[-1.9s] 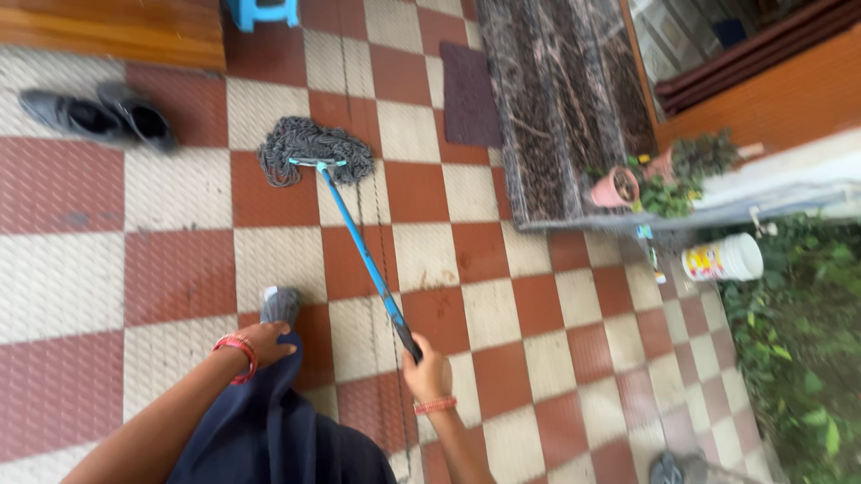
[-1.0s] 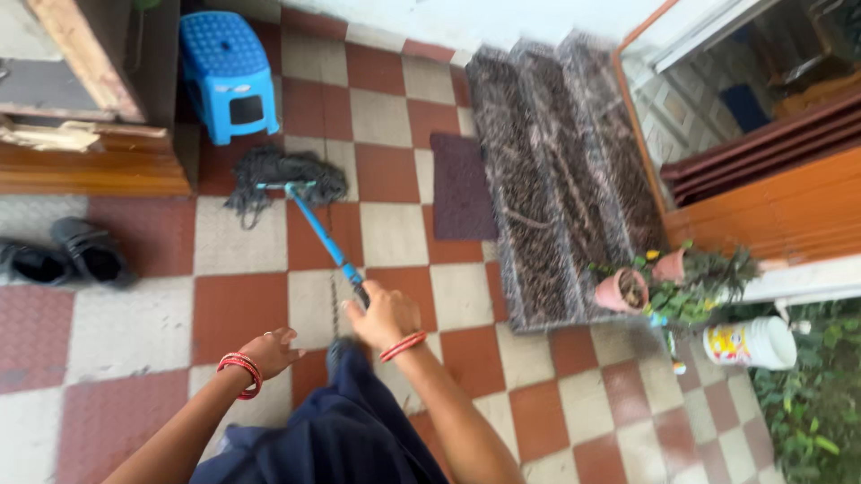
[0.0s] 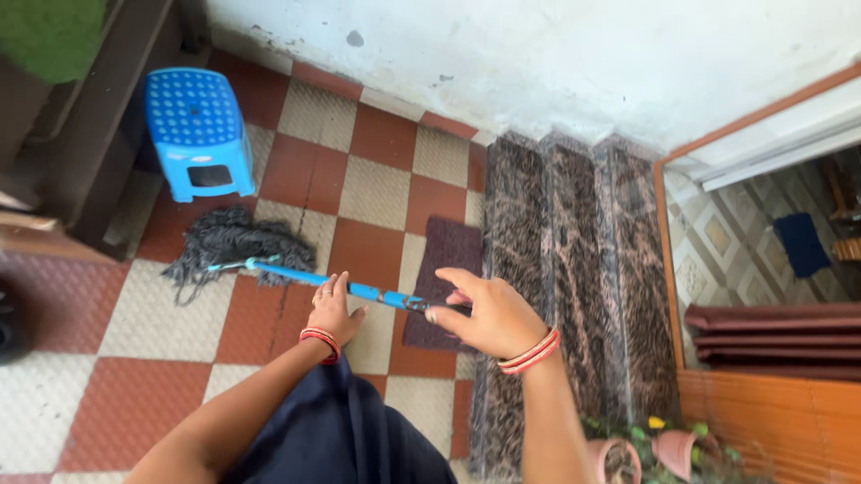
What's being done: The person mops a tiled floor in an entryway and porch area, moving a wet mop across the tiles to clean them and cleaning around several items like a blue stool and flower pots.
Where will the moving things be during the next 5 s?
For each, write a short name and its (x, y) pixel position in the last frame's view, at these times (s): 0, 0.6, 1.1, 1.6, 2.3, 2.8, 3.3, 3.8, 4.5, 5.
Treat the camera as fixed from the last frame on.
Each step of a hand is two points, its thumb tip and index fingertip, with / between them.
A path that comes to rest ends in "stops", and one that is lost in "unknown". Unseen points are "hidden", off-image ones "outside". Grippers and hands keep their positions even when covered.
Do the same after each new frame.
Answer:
string mop with blue handle: (299, 276) (440, 147) (477, 122) (448, 141) (372, 11) (450, 59) (434, 86) (381, 9) (446, 119) (407, 172)
left hand: (363, 309)/(342, 272) (486, 172)/(477, 154) (515, 171)/(507, 144) (473, 184)/(462, 179) (420, 107)/(404, 105) (509, 102)/(496, 78) (484, 113)/(481, 111) (409, 61)/(399, 49) (457, 136)/(454, 137) (385, 177)/(386, 186)
right hand: (434, 314)/(440, 275) (644, 185)/(636, 165) (623, 178)/(622, 165) (568, 199)/(561, 187) (442, 55)/(432, 43) (577, 81)/(559, 69) (555, 121)/(540, 108) (502, 25)/(487, 19) (570, 35)/(553, 37) (503, 86)/(496, 90)

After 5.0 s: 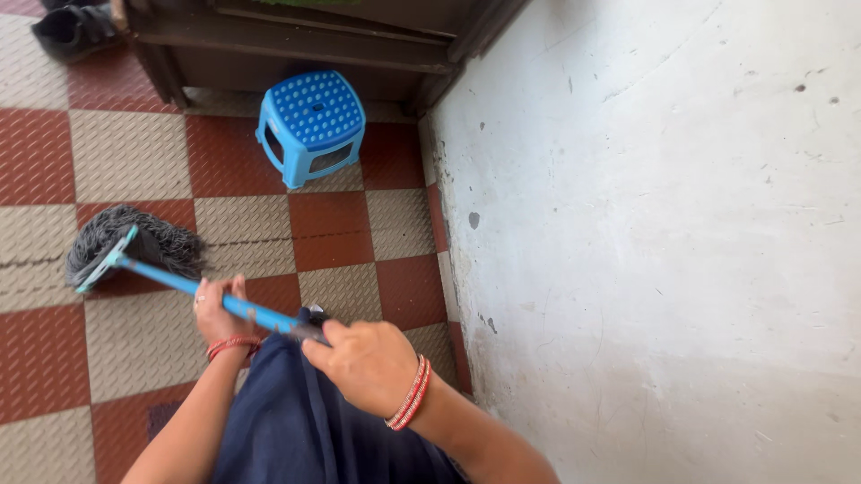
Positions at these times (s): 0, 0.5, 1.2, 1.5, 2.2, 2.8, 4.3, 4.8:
string mop with blue handle: (182, 284) (258, 144) (390, 202) (377, 230) (368, 193) (370, 153) (378, 143) (293, 199)
blue plastic stool: (312, 125) (312, 125) (400, 173) (404, 184) stops
left hand: (240, 279)/(231, 286) (300, 179)/(288, 181) (420, 246)/(406, 246) (403, 286)/(395, 271) (388, 223)/(379, 205) (402, 212)/(398, 199) (403, 210)/(403, 200) (344, 241)/(342, 234)
right hand: (325, 362)/(316, 353) (357, 241)/(347, 219) (472, 326)/(458, 301) (455, 372)/(444, 343) (396, 286)/(411, 272) (422, 248)/(440, 245) (436, 209)/(428, 213) (423, 231)/(416, 240)

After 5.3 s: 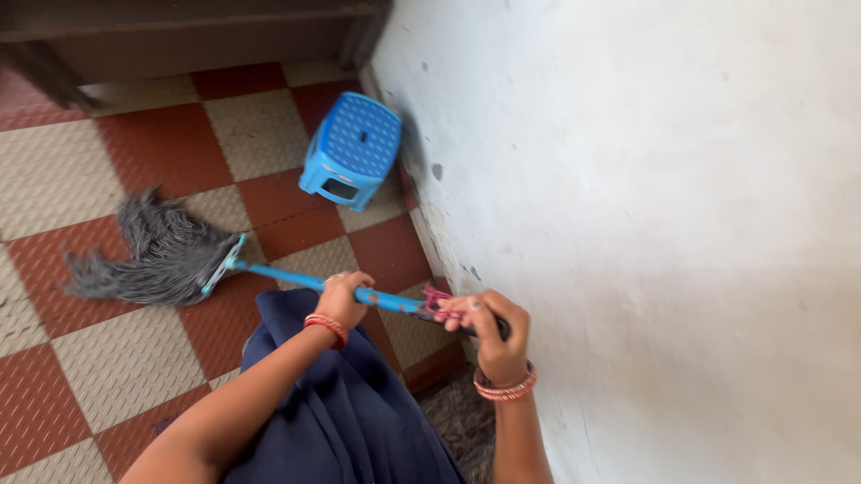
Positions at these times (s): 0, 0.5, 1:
string mop with blue handle: (304, 281) (430, 305) (443, 291)
left hand: (370, 296)/(369, 286) (460, 343)/(469, 334) (452, 330)/(464, 319)
right hand: (477, 300)/(459, 318) (568, 439)/(544, 444) (542, 440)/(526, 441)

